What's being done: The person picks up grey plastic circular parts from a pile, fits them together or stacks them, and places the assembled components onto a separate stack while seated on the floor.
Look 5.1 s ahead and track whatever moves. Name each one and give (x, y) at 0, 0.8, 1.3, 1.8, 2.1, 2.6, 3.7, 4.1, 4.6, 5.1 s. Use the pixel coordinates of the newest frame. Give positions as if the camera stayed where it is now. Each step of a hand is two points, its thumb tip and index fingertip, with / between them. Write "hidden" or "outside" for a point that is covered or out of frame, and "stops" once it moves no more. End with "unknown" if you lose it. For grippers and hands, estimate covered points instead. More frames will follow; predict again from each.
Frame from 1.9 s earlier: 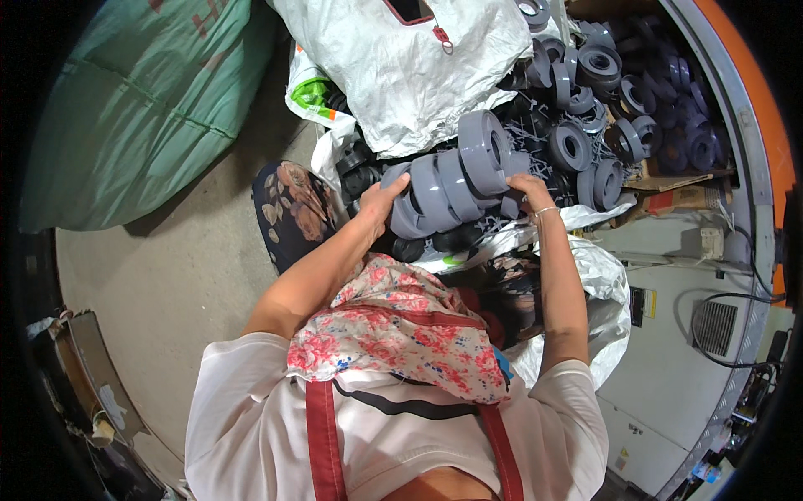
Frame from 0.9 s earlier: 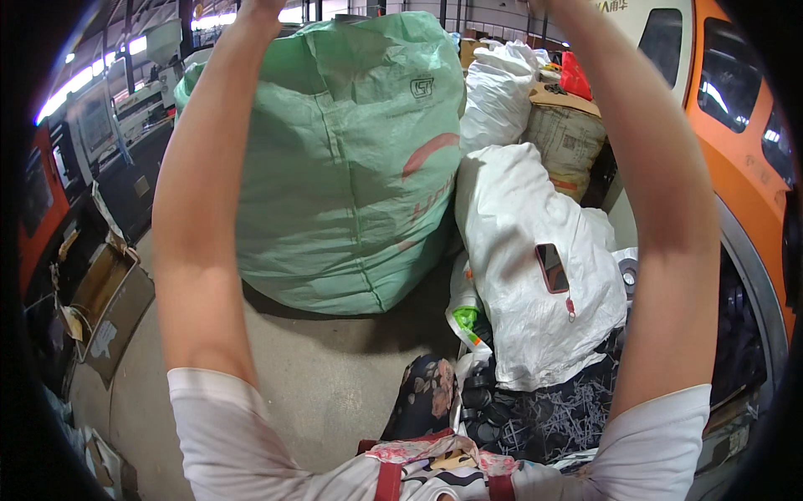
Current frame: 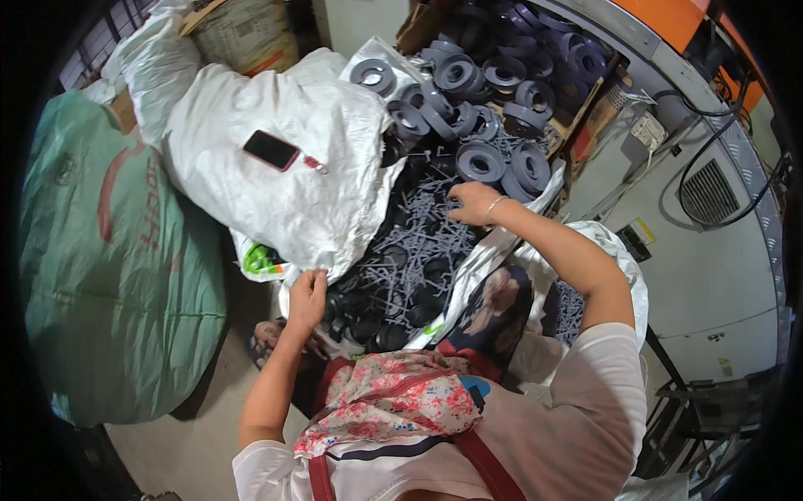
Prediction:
grey plastic ring: (534, 100) (525, 98) (459, 217) (391, 310) (391, 310) (391, 310) (346, 308) (347, 297) (361, 288) (361, 314)
grey plastic ring: hidden (528, 133) (414, 244) (447, 316) (447, 316) (447, 316) (447, 316) (447, 316) (447, 316) hidden
grey plastic ring: hidden hidden hidden hidden hidden (470, 193) (377, 231) stops
grey plastic ring: hidden hidden hidden hidden hidden (518, 73) (518, 73) (514, 90) (465, 177) (402, 198)
left hand: (321, 277)/(320, 279) (316, 271)/(313, 272) (327, 277)/(322, 269) (324, 276)/(317, 274) (323, 277)/(318, 273) (337, 275)/(331, 262) (326, 281)/(328, 269) (333, 274)/(329, 262) (335, 270)/(341, 264) (355, 278)/(345, 266)
right hand: (454, 215)/(455, 196) (513, 125)/(532, 102) (464, 173)/(460, 171) (491, 119)/(497, 91) (495, 125)/(496, 108) (474, 182)/(484, 164) (506, 103)/(520, 85) (518, 117)/(522, 98) (480, 175)/(489, 161) (401, 172)/(410, 171)

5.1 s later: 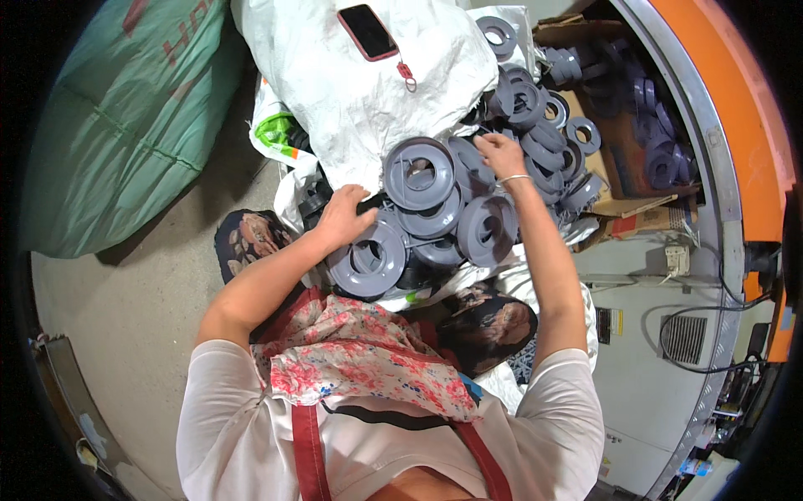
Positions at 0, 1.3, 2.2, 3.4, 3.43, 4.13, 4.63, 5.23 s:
phone in red case: (368, 33) outside hidden (384, 28) stops
white woven sack: (370, 75) (378, 76) (358, 76) (373, 118) (383, 131) stops
grey plastic ring: (366, 258) (366, 258) (366, 258) (366, 258) (366, 258) (340, 247) (369, 301) (350, 299)
black plastic cap: hidden hidden hidden (435, 233) (435, 236) (434, 283) (395, 326) (364, 316)
left hand: (372, 210)/(368, 191) outside (353, 171)/(379, 133) (321, 180)/(323, 181) (316, 185)/(318, 187) (341, 248)/(336, 232) (337, 267)/(345, 269) (341, 325)/(343, 287)
right hand: (478, 139)/(482, 142) (430, 55)/(428, 40) (424, 172)/(420, 136) (415, 219)/(425, 198) (415, 224)/(424, 200) (392, 263)/(411, 230) (357, 307)/(351, 265) (406, 209)/(409, 201)

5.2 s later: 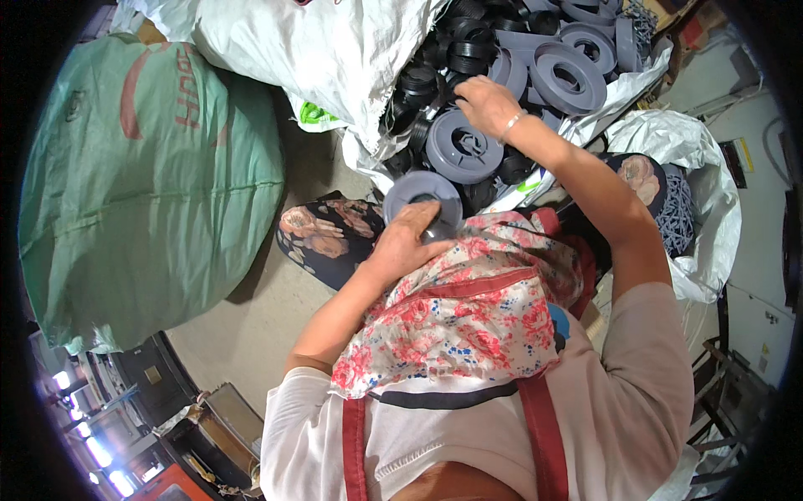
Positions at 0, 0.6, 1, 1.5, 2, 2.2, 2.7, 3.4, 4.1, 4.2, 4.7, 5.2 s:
grey plastic ring: (423, 207) (454, 195) (454, 195) hidden hidden hidden hidden hidden hidden hidden hidden hidden
grey plastic ring: (464, 145) (478, 133) (454, 117) (452, 161) (450, 183) (451, 198) (451, 198) (451, 198) hidden hidden hidden hidden
grey plastic ring: (498, 73) (498, 73) (498, 73) (498, 73) (498, 73) (482, 87) (417, 40) (460, 137) (456, 186) (469, 180) stops
grey plastic ring: hidden hidden hidden (513, 81) (513, 81) (513, 81) (513, 81) (513, 81) (513, 81) (513, 81) (437, 75) (469, 101)
black plastic cap: (424, 210) (455, 192) (455, 192) hidden hidden hidden hidden hidden hidden hidden hidden hidden
black plastic cap: hidden (502, 57) (460, 116) (458, 156) (445, 179) (454, 193) (454, 193) hidden hidden hidden hidden hidden
black plastic cap: hidden hidden hidden hidden (474, 40) (474, 42) (494, 28) (463, 140) (456, 190) (463, 182) stops
black plastic cap: hidden hidden hidden hidden hidden hidden hidden hidden (453, 86) (456, 85) (463, 59) (465, 101)
left hand: (448, 245)/(436, 206) (485, 167)/(474, 105) (419, 111)/(438, 111) (420, 136)/(438, 137) (447, 144)/(437, 133) (455, 86)/(476, 106) (444, 73)/(398, 63) (421, 131)/(436, 124) (460, 204)/(443, 161) (452, 169)/(443, 148) (433, 70)/(436, 76) (427, 115)/(443, 104)
right hand: (461, 104)/(460, 95) (503, 53)/(505, 58) (479, 135)/(483, 128) (469, 183)/(448, 130) (474, 58)/(477, 55) (479, 65)/(478, 59) (497, 53)/(506, 49) (468, 167)/(444, 109) (485, 117)/(454, 94) (484, 114)/(457, 90) (466, 94)/(475, 67) (466, 126)/(461, 67)

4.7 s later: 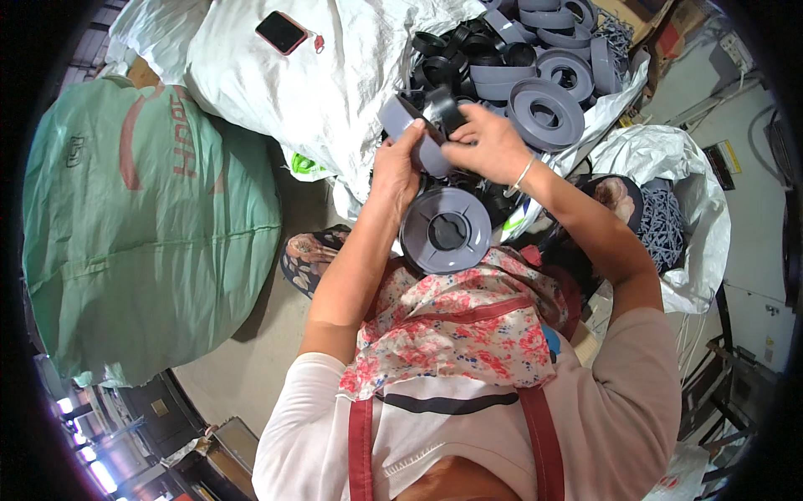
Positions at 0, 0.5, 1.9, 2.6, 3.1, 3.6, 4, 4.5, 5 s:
grey plastic ring: (417, 135) (443, 167) (473, 225) (497, 215) stops
grey plastic ring: hidden hidden hidden (410, 101) (365, 125) (420, 147) (405, 155) (418, 165) (418, 165)
grey plastic ring: (546, 114) (546, 114) (546, 114) (546, 114) (546, 114) (546, 114) (546, 114) (530, 149) (441, 109)
black plastic cap: (443, 110) (447, 155) (474, 223) hidden hidden hidden hidden hidden hidden
black plastic cap: hidden hidden hidden hidden (395, 81) (432, 150) hidden hidden hidden
left hand: (415, 123)/(419, 126) (410, 174)/(425, 160) (462, 221)/(467, 207) (435, 131)/(411, 116) (366, 133)/(374, 134) (392, 148)/(410, 141) (434, 206)/(394, 157) (505, 141)/(484, 123) (431, 111)/(426, 109)
right hand: (447, 147)/(455, 115) (449, 179)/(440, 120) (504, 84)/(500, 70) (494, 77)/(498, 57) (403, 96)/(411, 89) (450, 176)/(417, 129) (442, 142)/(460, 148) (524, 77)/(543, 59) (561, 86)/(559, 79)

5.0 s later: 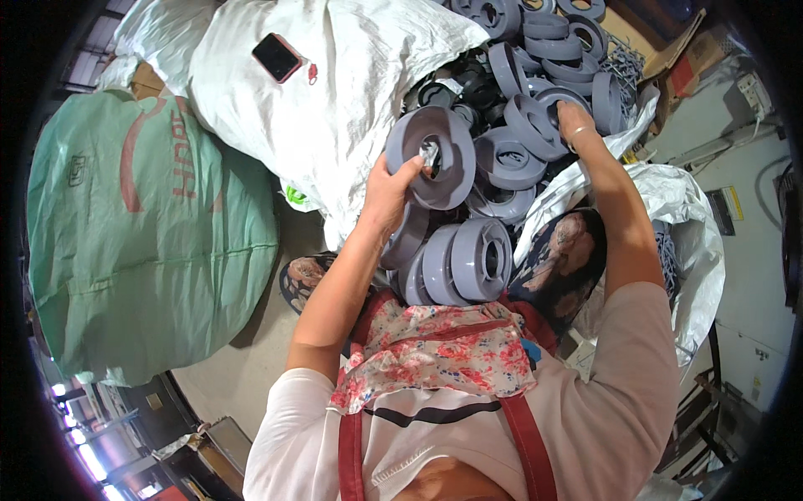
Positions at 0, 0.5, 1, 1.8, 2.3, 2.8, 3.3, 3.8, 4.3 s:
grey plastic ring: (430, 157) (437, 173) (437, 205) (445, 197) stops
grey plastic ring: (533, 127) (533, 127) (533, 127) (509, 115) (394, 139) (426, 146) (427, 166) (419, 161) (412, 182)
black plastic cap: (560, 114) (444, 169) (443, 222) hidden hidden hidden hidden hidden hidden
black plastic cap: hidden hidden hidden hidden (476, 83) (436, 144) (441, 163) (436, 149) (402, 171)
left hand: (420, 157)/(416, 151) (401, 182)/(418, 171) (402, 206)/(422, 195) (437, 176)/(435, 163) (391, 138)/(397, 142) (405, 161)/(411, 143) (415, 184)/(416, 161) (429, 196)/(418, 168) (426, 237)/(408, 175)
right hand: (563, 117)/(562, 109) (477, 154)/(461, 126) (477, 212)/(430, 174) (498, 152)/(503, 121) (485, 104)/(478, 92) (447, 170)/(431, 111) (450, 190)/(433, 132) (431, 170)/(435, 141) (449, 98)/(465, 93)

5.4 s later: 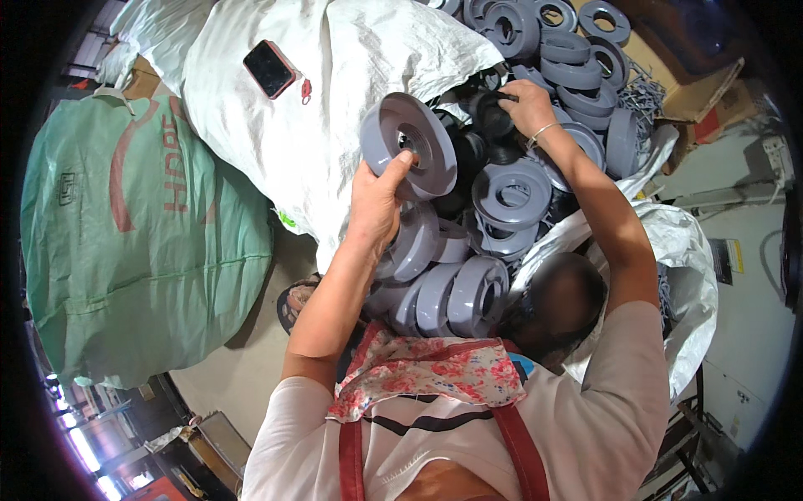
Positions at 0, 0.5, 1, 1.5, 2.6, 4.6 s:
grey plastic ring: (408, 145) (450, 208) (406, 197) (436, 192) (362, 179) (362, 179)
grey plastic ring: (511, 193) (511, 193) (511, 193) hidden (402, 142) hidden
grey plastic ring: (504, 234) (504, 234) (504, 234) (504, 234) (504, 234) (448, 147)
black plastic cap: (494, 115) (456, 184) (421, 172) (455, 180) hidden hidden
left hand: (402, 153)/(406, 146) (422, 192)/(433, 171) (407, 199)/(397, 171) (450, 238)/(428, 195) (400, 146)/(401, 142) (437, 157)/(445, 150)
right hand: (503, 102)/(499, 92) (472, 211)/(441, 159) (496, 139)/(509, 169) (468, 136)/(453, 202) (478, 140)/(480, 93) (495, 135)/(498, 122)

